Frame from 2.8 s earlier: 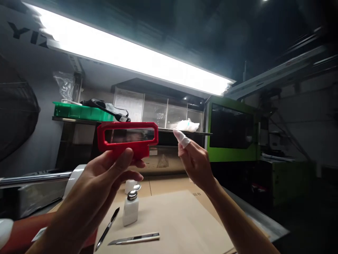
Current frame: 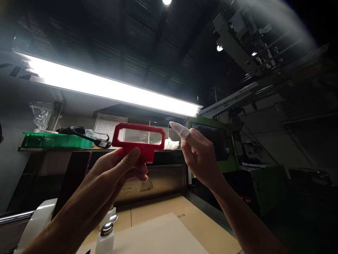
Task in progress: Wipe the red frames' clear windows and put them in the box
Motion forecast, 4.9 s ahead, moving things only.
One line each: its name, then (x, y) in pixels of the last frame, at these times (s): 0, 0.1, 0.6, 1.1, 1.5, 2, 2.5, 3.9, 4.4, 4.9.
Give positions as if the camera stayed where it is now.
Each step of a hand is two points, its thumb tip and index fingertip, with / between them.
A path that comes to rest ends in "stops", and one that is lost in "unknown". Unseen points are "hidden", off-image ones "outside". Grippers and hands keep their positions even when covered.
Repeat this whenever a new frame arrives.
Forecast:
red plastic frame with clear window: (138, 140) (139, 140) (138, 140) (138, 139) (137, 140) (137, 141) (134, 141) (140, 147) (138, 152) (136, 149)
white wiping cloth: (180, 131) (182, 139) (178, 182) (171, 180) (170, 182) (170, 181) (179, 150) (129, 170) (152, 135) (160, 148)
left hand: (143, 150)/(146, 159) (143, 149)/(147, 157) (143, 149)/(147, 156) (141, 148)/(148, 152) (140, 151)/(147, 150) (142, 152)/(147, 149) (142, 150)/(144, 162) (145, 170)/(143, 169) (150, 159)/(150, 172) (142, 155)/(145, 162)
right hand: (181, 139)/(168, 128) (178, 144)/(168, 134) (164, 146)/(155, 147) (163, 146)/(161, 148) (159, 148)/(156, 145) (159, 149)/(159, 149) (167, 157)/(165, 146) (137, 175)/(124, 169) (158, 145)/(147, 131) (166, 157)/(153, 144)

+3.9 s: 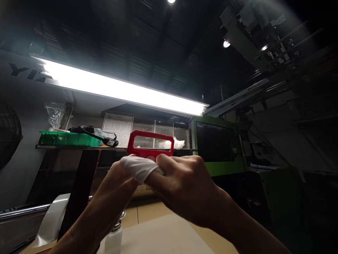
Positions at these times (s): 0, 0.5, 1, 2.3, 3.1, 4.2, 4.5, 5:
red plastic frame with clear window: (151, 145) (148, 150) (146, 146) (150, 148) (151, 151) hidden hidden hidden
white wiping cloth: (140, 168) (161, 133) (170, 146) (171, 134) (168, 131) outside outside outside
left hand: (156, 168)/(154, 167) (160, 157)/(160, 170) (153, 153)/(155, 161) (156, 157)/(159, 165) (157, 158)/(161, 165) unknown
right hand: (149, 173)/(135, 167) (168, 143)/(156, 129) (177, 155)/(163, 142) (178, 141)/(165, 130) (177, 139)/(162, 129) outside outside (48, 239)/(56, 248)

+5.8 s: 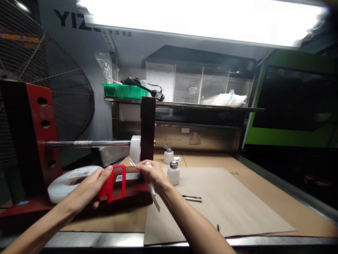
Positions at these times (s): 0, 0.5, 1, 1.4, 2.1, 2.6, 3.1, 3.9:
red plastic frame with clear window: (114, 183) (129, 183) (132, 184) stops
white wiping cloth: (153, 189) (160, 225) (166, 229) (166, 229) (156, 194) (153, 206) (151, 211) hidden
metal utility knife: (190, 198) (190, 198) (190, 198) (190, 198) (190, 198) (190, 198) (190, 198) (178, 196)
left hand: (119, 177)/(109, 183) (136, 172)/(130, 182) (141, 177)/(131, 181) stops
right hand: (136, 166)/(139, 168) (134, 203)/(138, 203) (140, 203)/(143, 205) (140, 204)/(142, 206) (149, 194)/(143, 176) (148, 208)/(133, 201) (148, 211)/(130, 200) (184, 197)/(185, 198)

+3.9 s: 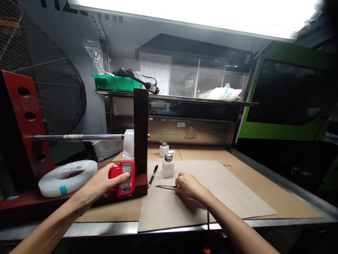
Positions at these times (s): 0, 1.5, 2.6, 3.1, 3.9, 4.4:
red plastic frame with clear window: (124, 178) (122, 182) hidden (122, 195) (122, 188) (108, 178)
white wiping cloth: hidden hidden (170, 186) (174, 180) (142, 198) (154, 187)
metal utility knife: (172, 187) (136, 161) (163, 184) (180, 193) stops
left hand: (132, 171)/(122, 174) (127, 163)/(118, 176) unknown
right hand: (177, 188)/(178, 188) (144, 161)/(147, 162) (167, 188)/(167, 185) (165, 181)/(164, 183) (134, 198)/(133, 200) (134, 160)/(136, 167)

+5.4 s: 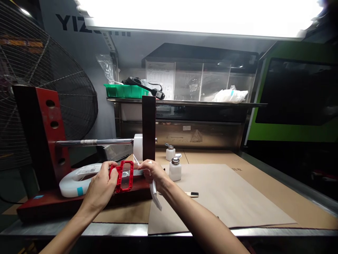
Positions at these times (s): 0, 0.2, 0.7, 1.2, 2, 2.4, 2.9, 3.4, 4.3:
red plastic frame with clear window: (123, 176) (126, 177) (133, 176) (134, 175) (134, 175) (134, 174) (133, 177) stops
white wiping cloth: (154, 190) (154, 201) (160, 218) (162, 217) (169, 210) (165, 210) (173, 187) (189, 195) (215, 208)
metal utility knife: (188, 194) (188, 194) (188, 194) (188, 194) (188, 194) (188, 194) (188, 194) (188, 194) (182, 189)
left hand: (116, 168)/(117, 166) (121, 165)/(120, 167) (133, 165)/(128, 167) (138, 169)/(127, 166) (138, 169)/(126, 166) (134, 165)/(127, 166) (126, 165)/(127, 166) (127, 165)/(128, 167) (137, 164)/(127, 172)
right hand: (140, 168)/(143, 167) (137, 177)/(140, 176) (137, 197)/(140, 195) (140, 195)/(142, 196) (145, 186)/(143, 184) (136, 197)/(133, 195) (144, 191)/(135, 166) (142, 194)/(138, 164) (191, 194)/(189, 195)

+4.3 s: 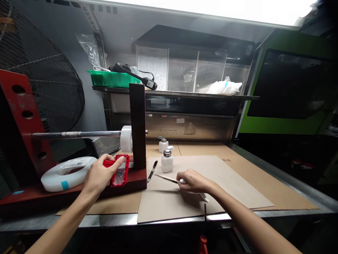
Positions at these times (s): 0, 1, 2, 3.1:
white wiping cloth: (203, 196) hidden (181, 228) outside
metal utility knife: (172, 180) (135, 155) (173, 184) (173, 184)
right hand: (180, 184)/(179, 185) (144, 155)/(147, 157) (147, 209)/(142, 203) unknown

